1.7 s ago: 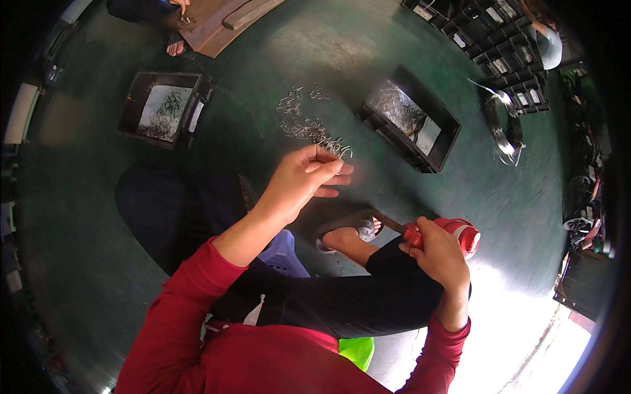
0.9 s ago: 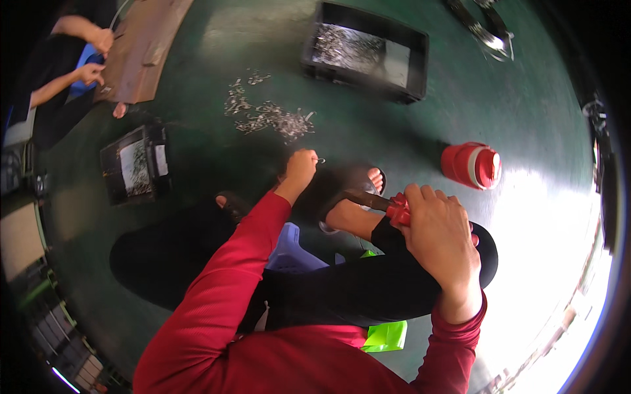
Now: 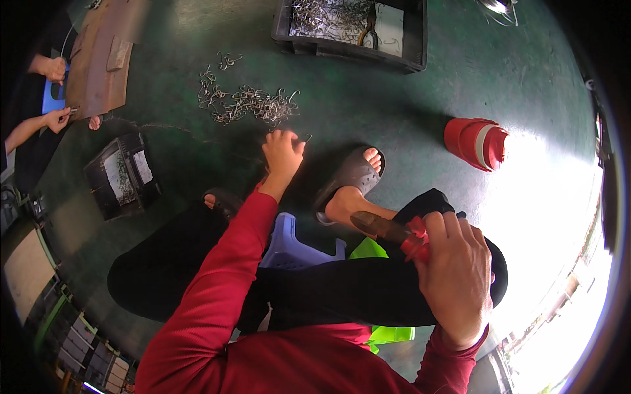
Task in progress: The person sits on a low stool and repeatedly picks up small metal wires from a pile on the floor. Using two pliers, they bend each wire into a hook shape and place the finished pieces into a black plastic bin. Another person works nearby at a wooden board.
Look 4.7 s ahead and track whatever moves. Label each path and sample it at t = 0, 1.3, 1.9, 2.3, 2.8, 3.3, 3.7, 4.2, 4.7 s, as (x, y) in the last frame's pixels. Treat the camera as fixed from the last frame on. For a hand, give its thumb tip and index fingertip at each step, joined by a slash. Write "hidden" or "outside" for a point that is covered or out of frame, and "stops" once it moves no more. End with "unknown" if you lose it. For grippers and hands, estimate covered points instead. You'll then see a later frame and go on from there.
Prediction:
red-handled pliers: (412, 236) (352, 216) (323, 235) (300, 246) (314, 232) (322, 223) (326, 215) (391, 216) (382, 229)
small metal wire hook: (308, 138) (286, 227) (255, 196) (240, 211) (251, 197) (253, 196) (256, 188) (312, 38) hidden
left hand: (299, 143)/(295, 138) (286, 211)/(286, 192) (245, 210)/(255, 201) (220, 219)/(226, 210) (226, 220)/(247, 210) (227, 216)/(252, 207) (235, 206)/(256, 196) (320, 49)/(304, 41) (289, 110)/(287, 106)
right hand: (421, 251)/(432, 231) (307, 236)/(315, 208) (301, 245)/(304, 228) (279, 265)/(292, 242) (301, 243)/(317, 224) (325, 234)/(328, 212) (322, 227)/(329, 202) (399, 229)/(402, 203) (402, 235)/(397, 207)

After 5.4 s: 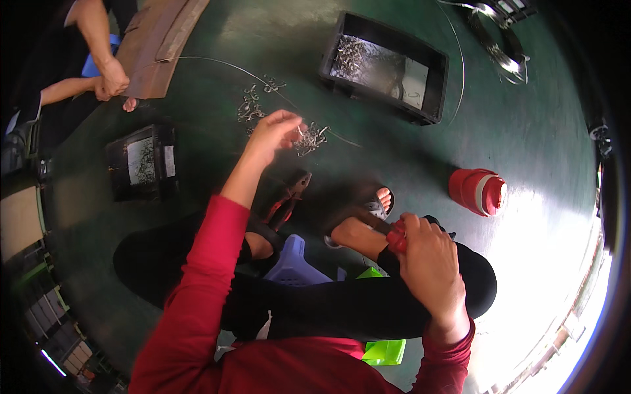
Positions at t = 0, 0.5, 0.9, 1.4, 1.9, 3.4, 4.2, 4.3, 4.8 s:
red-handled pliers: (394, 234) (359, 241) (331, 257) (331, 255) (340, 255) (342, 235) (320, 269) (333, 264) (341, 247)
small metal wire hook: (300, 131) (288, 195) (278, 218) (278, 212) (288, 216) (298, 207) (285, 213) (270, 220) (292, 207)
left hand: (298, 119)/(298, 119) (278, 206)/(290, 192) (258, 228)/(275, 221) (261, 226)/(276, 215) (266, 232)/(290, 221) (275, 222)/(287, 213) (270, 221)/(279, 208) (255, 216)/(273, 196) (270, 221)/(285, 216)
right hand: (402, 245)/(407, 223) (342, 259)/(349, 236) (317, 281)/(325, 261) (315, 273)/(320, 253) (320, 266)/(331, 253) (329, 243)/(337, 225) (303, 279)/(309, 274) (311, 273)/(325, 268) (321, 255)/(339, 239)

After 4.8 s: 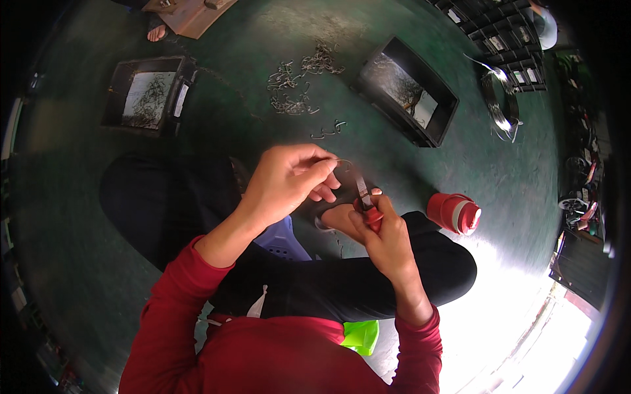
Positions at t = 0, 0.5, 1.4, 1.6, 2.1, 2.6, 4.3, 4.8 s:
red-handled pliers: (369, 211) (364, 213) (357, 221) (356, 225) (366, 219) (365, 217) (377, 183) (364, 172)
black-and-red-handled pliers: hidden hidden hidden hidden hidden hidden (295, 163) (325, 154)
small metal wire hook: (343, 161) (335, 163) (338, 164) (337, 166) (338, 167) (340, 159) (386, 137) (374, 137)
left hand: (332, 163)/(338, 165) (328, 166)/(337, 169) (329, 163)/(351, 161) (331, 168)/(352, 162) (324, 170)/(333, 168) (322, 164)/(334, 156) (297, 177)/(291, 167) (323, 175)/(328, 154)
right hand: (352, 214)/(365, 205) (346, 221)/(358, 215) (340, 230)/(342, 249) (343, 236)/(335, 232) (350, 229)/(363, 222) (347, 224)/(355, 222) (375, 172)/(363, 179) (358, 160)/(352, 173)

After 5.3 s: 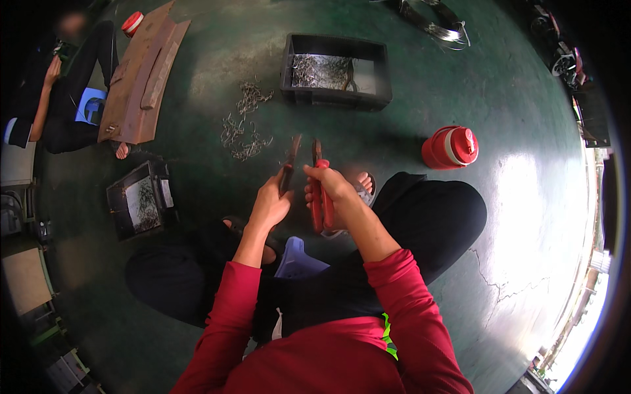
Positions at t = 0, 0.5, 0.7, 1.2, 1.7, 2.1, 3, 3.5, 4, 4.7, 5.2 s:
red-handled pliers: (319, 170) (320, 170) (321, 173) (326, 173) (324, 176) (336, 176) (336, 205) (333, 209) (327, 212) (296, 214) (327, 183)
black-and-red-handled pliers: (287, 172) (285, 172) (284, 173) (288, 174) (292, 174) (282, 183) hidden hidden hidden hidden (282, 194)
small metal wire hook: (309, 136) (303, 135) (301, 134) (304, 137) (307, 139) (319, 140) (290, 171) (289, 178) (254, 165) (258, 170) (305, 140)
left hand: (291, 192)/(288, 173) (292, 193)/(288, 191) (290, 193)/(287, 196) (290, 195)/(289, 187) (291, 196)/(289, 172) (289, 196)/(279, 185) (277, 181)/(295, 173) (279, 188)/(298, 178) (258, 169)/(265, 162) (256, 169)/(259, 161) (287, 195)/(264, 186)
right hand: (303, 166)/(306, 179) (303, 176)/(317, 182) (308, 175)/(330, 176) (309, 175)/(322, 188) (312, 170)/(316, 187) (318, 174)/(327, 183) (325, 221)/(327, 215) (321, 226)/(322, 219) (309, 226)/(315, 221) (281, 222)/(284, 219) (314, 186)/(318, 192)

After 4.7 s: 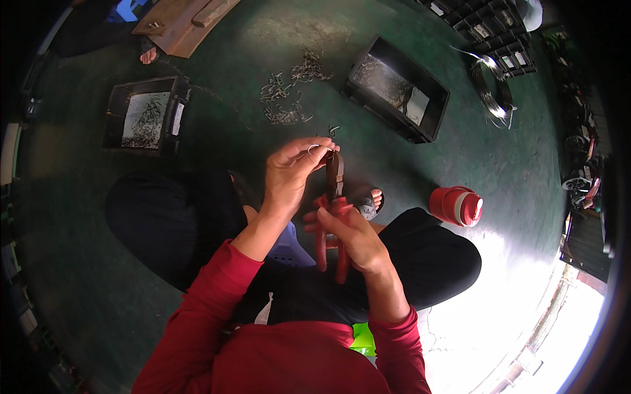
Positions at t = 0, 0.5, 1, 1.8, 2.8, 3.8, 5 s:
red-handled pliers: (333, 207) (362, 188) (360, 185) (361, 172) (357, 173) (363, 182) (355, 200)
black-and-red-handled pliers: hidden (297, 174) (291, 169) (331, 165) (326, 161) (327, 161) (281, 166)
small metal wire hook: (319, 147) (362, 139) (362, 141) (367, 132) (366, 133) (368, 138) (348, 144)
left hand: (321, 146)/(328, 140) (301, 177)/(282, 158) (287, 189)/(285, 183) (327, 188)/(330, 183) (321, 187)/(323, 174) (310, 183)/(322, 151) (343, 147)/(351, 137)
right hand: (320, 210)/(313, 205) (350, 186)/(348, 192) (349, 179)/(346, 189) (351, 168)/(353, 178) (348, 168)/(352, 179) (353, 173)/(345, 186) (361, 198)/(336, 209)

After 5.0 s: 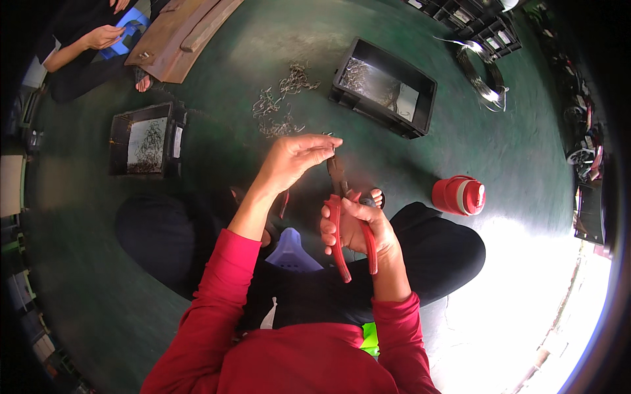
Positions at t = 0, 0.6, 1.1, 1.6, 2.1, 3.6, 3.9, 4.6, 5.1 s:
red-handled pliers: (344, 200) (360, 207) (364, 206) (366, 211) (369, 215) (386, 212) (385, 212) (411, 207) (404, 215)
small metal wire hook: (332, 147) (338, 147) (341, 157) (343, 163) (347, 172) (364, 175) (365, 174) (352, 114) hidden
left hand: (328, 150)/(336, 140) (326, 149)/(336, 145) (330, 153)/(341, 158) (334, 160)/(346, 164) (337, 168)/(347, 173) (349, 178)/(361, 174) (351, 179)/(360, 175) (362, 116)/(361, 121) (322, 131)/(320, 132)
right hand: (349, 197)/(328, 211) (348, 218)/(342, 212) (353, 217)/(348, 214) (355, 219)/(350, 213) (359, 229)/(354, 222) (365, 219)/(368, 213) (365, 218)/(367, 211) (414, 217)/(421, 202) (418, 225)/(420, 206)

